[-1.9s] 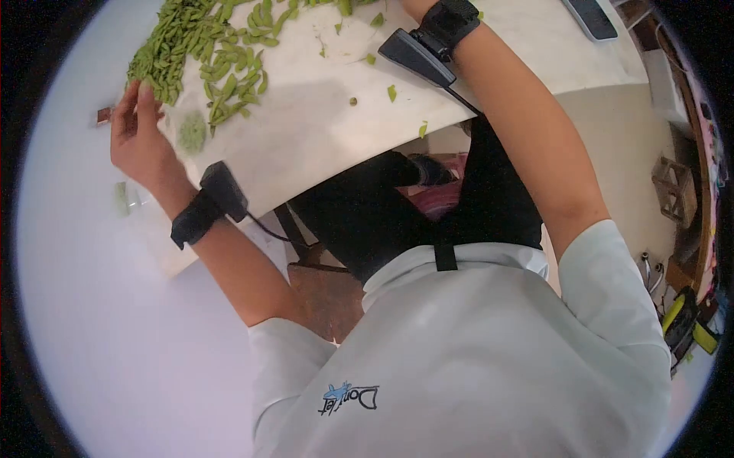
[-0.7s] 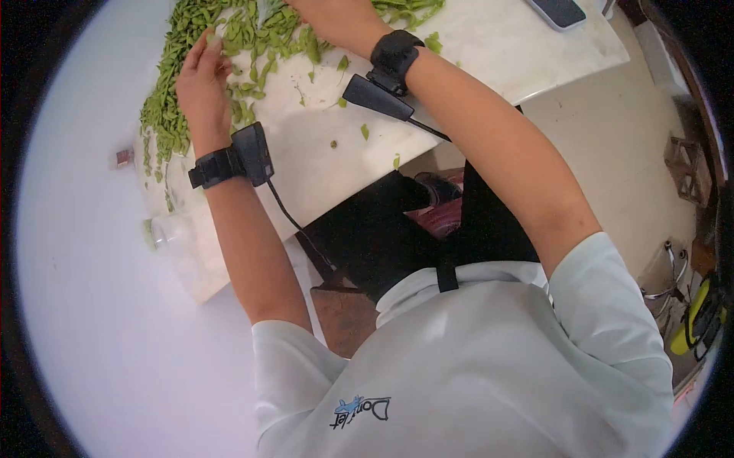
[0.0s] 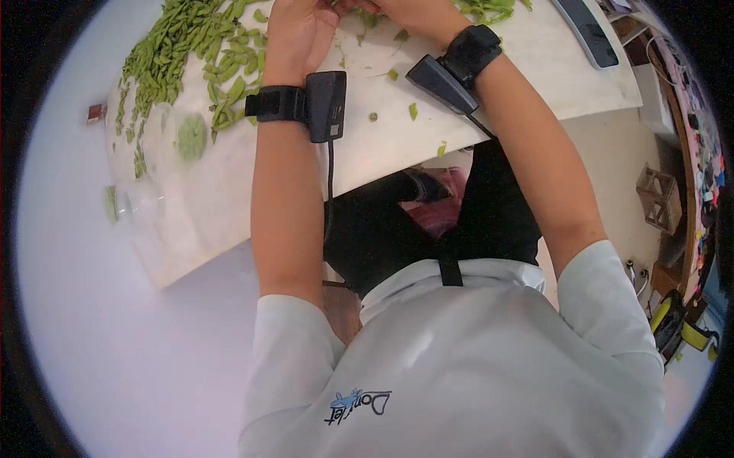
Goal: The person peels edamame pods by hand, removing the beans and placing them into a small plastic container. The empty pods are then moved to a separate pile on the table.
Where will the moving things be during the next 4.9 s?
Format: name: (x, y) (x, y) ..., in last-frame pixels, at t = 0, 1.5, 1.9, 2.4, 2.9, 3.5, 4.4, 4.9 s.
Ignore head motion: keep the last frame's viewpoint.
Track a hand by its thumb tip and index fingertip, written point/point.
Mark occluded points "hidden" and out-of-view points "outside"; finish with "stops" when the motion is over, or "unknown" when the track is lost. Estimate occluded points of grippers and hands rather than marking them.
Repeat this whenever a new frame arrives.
right hand: outside/(353, 1) outside outside outside outside outside outside outside

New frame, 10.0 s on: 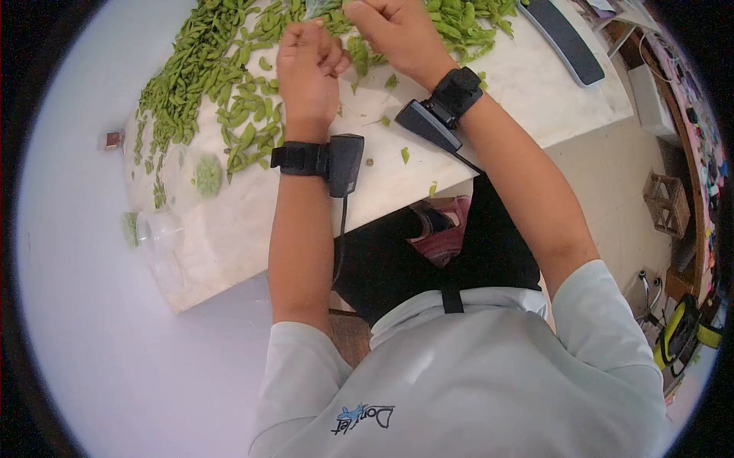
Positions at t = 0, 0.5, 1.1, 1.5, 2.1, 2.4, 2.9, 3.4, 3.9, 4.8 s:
green edamame pod: hidden hidden (343, 1) (323, 27) hidden hidden hidden hidden hidden hidden
left hand: (308, 22)/(319, 32) (167, 147)/(168, 156) (320, 19)/outside (314, 19)/(318, 7) (311, 22)/(327, 26) (313, 19)/(332, 32) (320, 21)/(327, 45) (322, 22)/(325, 42) (322, 20)/(335, 37) (309, 19)/(330, 38)
right hand: (343, 5)/(363, 32) outside (354, 5)/(350, 2) (333, 16)/(337, 27) (328, 25)/(338, 46) (330, 23)/(341, 48) (334, 24)/(350, 51) (338, 25)/(353, 54) (331, 22)/(345, 49) (338, 16)/(352, 38)

